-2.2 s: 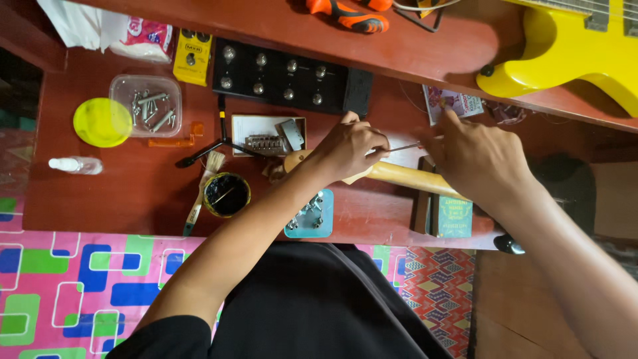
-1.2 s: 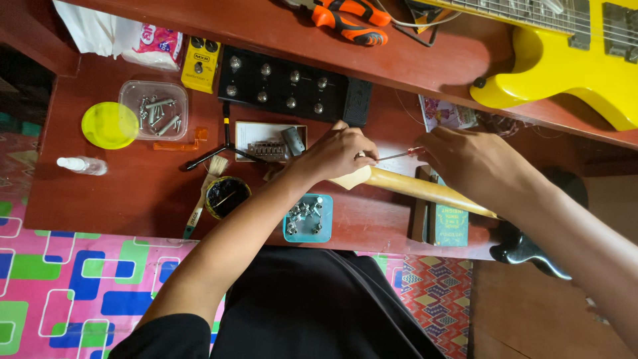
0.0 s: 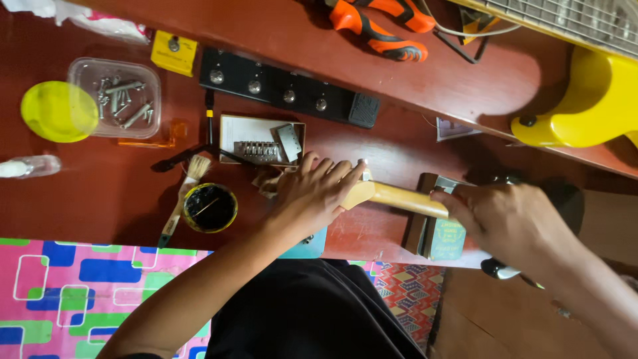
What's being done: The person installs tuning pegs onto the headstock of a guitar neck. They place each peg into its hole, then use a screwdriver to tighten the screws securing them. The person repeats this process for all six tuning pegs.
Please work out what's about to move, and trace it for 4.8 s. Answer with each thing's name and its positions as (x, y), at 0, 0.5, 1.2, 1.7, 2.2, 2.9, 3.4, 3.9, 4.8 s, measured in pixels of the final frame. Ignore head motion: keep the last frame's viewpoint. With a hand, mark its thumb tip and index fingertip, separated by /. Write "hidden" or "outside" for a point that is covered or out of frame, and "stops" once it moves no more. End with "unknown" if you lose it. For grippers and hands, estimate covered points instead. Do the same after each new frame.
red-handled screwdriver: (439, 197) (421, 202) (432, 214) (410, 253) (428, 229) (409, 187) (386, 179) (382, 264) (382, 255)
left hand: (338, 207)/(364, 161) (336, 196)/(362, 158) (350, 212)/(368, 156) (379, 176)/(376, 154) (379, 183)/(383, 152) (327, 224)/(329, 191) (202, 326)/(203, 298) (190, 327)/(196, 330) (315, 243)/(317, 241)
right hand: (443, 203)/(471, 217) (445, 224)/(465, 223) (464, 206)/(462, 253) (437, 268)/(421, 282) (445, 249)/(424, 244) (390, 208)/(394, 216) (364, 195)/(358, 198) (369, 269)/(351, 292) (370, 259)/(364, 277)

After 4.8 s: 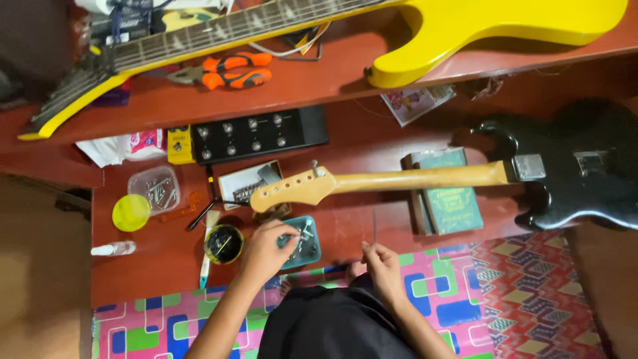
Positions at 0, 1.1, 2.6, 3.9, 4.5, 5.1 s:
red-handled screwdriver: (375, 237) (316, 185) (399, 167) (366, 239) (338, 226) (287, 247)
chrome tuning peg: hidden (316, 206) (305, 173) stops
left hand: (295, 238)/(298, 236) (311, 211)/(309, 194) (306, 187)/(303, 159) (254, 226)/(263, 216) (275, 263)/(260, 249) (274, 260)/(266, 248)
right hand: (364, 245)/(367, 264) (319, 196)/(313, 194) (381, 184)/(379, 183) (364, 243)/(376, 255) (344, 244)/(345, 240) (292, 242)/(295, 243)

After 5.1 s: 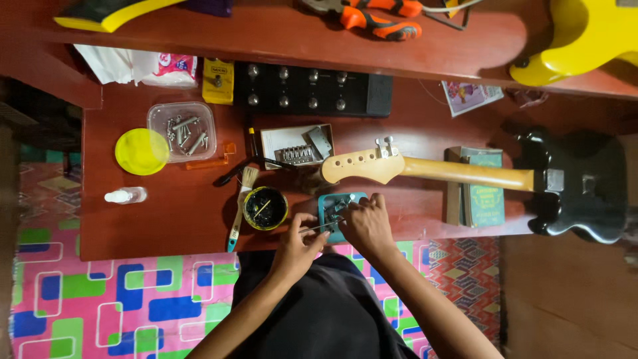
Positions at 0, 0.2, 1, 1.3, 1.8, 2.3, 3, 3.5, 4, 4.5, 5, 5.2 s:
red-handled screwdriver: (334, 222) (332, 223) (331, 221) (337, 226) (434, 209) (467, 177) (404, 159) (391, 159) (401, 150) (397, 151) (393, 150) (392, 148)
tiny metal screw: hidden hidden hidden hidden (406, 224) (435, 191) hidden hidden hidden hidden hidden hidden
left hand: (327, 235)/(315, 221) (328, 235)/(317, 223) (327, 232)/(312, 220) (328, 236)/(311, 219) (409, 229)/(411, 224) (436, 194)/(441, 192) (390, 164)/(393, 146) (377, 170)/(382, 146) (370, 166)/(377, 150) (368, 162)/(373, 150) (373, 161)/(374, 153) (375, 162)/(373, 155)
right hand: (341, 218)/(343, 219) (340, 216)/(344, 218) (338, 213)/(341, 211) (346, 220)/(351, 221) (403, 226)/(401, 235) (434, 193)/(427, 196) (395, 167)/(398, 159) (387, 164)/(389, 155) (390, 162)/(392, 162) (387, 163)/(388, 162) (384, 160)/(391, 161) (383, 161)/(393, 161)

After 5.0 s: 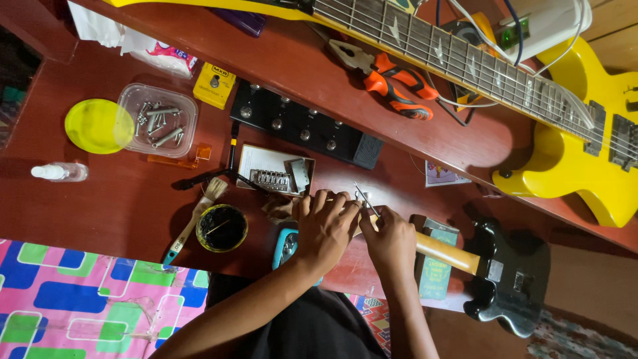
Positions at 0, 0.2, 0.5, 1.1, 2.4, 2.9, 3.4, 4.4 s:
red-handled screwdriver: (374, 209) (373, 206) (378, 208) (406, 238) (427, 225) (424, 222) (419, 223) (415, 220)
right hand: (363, 216)/(369, 218) (362, 217)/(371, 219) (364, 215)/(374, 220) (416, 254)/(410, 238) (435, 217)/(409, 229) (431, 215)/(406, 226) (427, 217)/(403, 228) (422, 217)/(402, 224)

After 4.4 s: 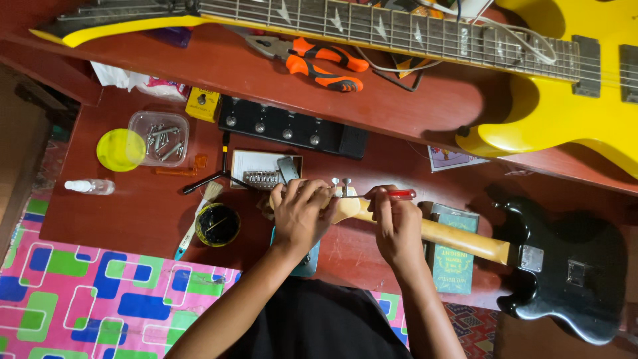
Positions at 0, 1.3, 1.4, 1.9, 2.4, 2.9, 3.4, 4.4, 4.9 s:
red-handled screwdriver: (379, 195) (399, 193) (394, 188) (387, 190) (377, 189) (380, 182) (372, 182) (373, 190) (369, 192)
left hand: (333, 198)/(332, 193) (405, 200)/(409, 193) (405, 198)/(414, 180) (409, 195)/(415, 163) (396, 200)/(406, 167) (384, 192)/(393, 177) (379, 193)/(388, 178) (376, 199)/(381, 182) (357, 196)/(364, 197)
right hand: (383, 190)/(368, 201) (383, 202)/(403, 166) (385, 199)/(399, 172) (371, 197)/(386, 161) (358, 189)/(384, 166) (372, 186)/(378, 195) (373, 183)/(378, 195) (371, 199)/(380, 198) (374, 197)/(393, 198)

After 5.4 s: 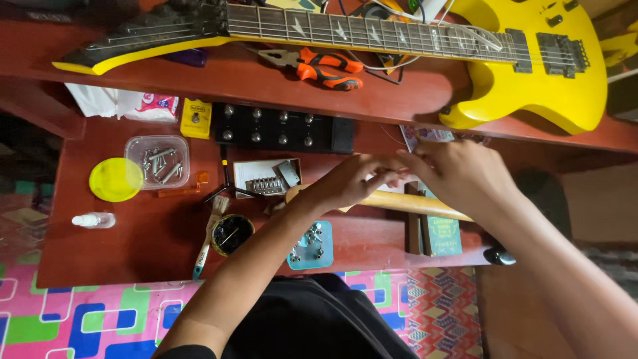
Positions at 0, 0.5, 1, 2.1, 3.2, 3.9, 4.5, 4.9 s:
red-handled screwdriver: (401, 173) (412, 262) (367, 236) (392, 227) (334, 159) (342, 156) (407, 200) (408, 211)
chrome tuning peg: hidden hidden hidden (380, 250) (325, 181) (333, 181) stops
left hand: (396, 174)/(402, 183) (384, 256)/(394, 255) (320, 239)/(320, 230) (385, 261)/(386, 262) (333, 186)/(329, 174) (338, 185)/(331, 176) (338, 184)/(332, 174) (337, 183)/(328, 171)
right hand: (401, 157)/(420, 164) (433, 267)/(421, 255) (374, 248)/(366, 242) (385, 254)/(371, 250) (328, 176)/(328, 170) (337, 178)/(335, 169) (396, 216)/(397, 208) (397, 222)/(395, 218)

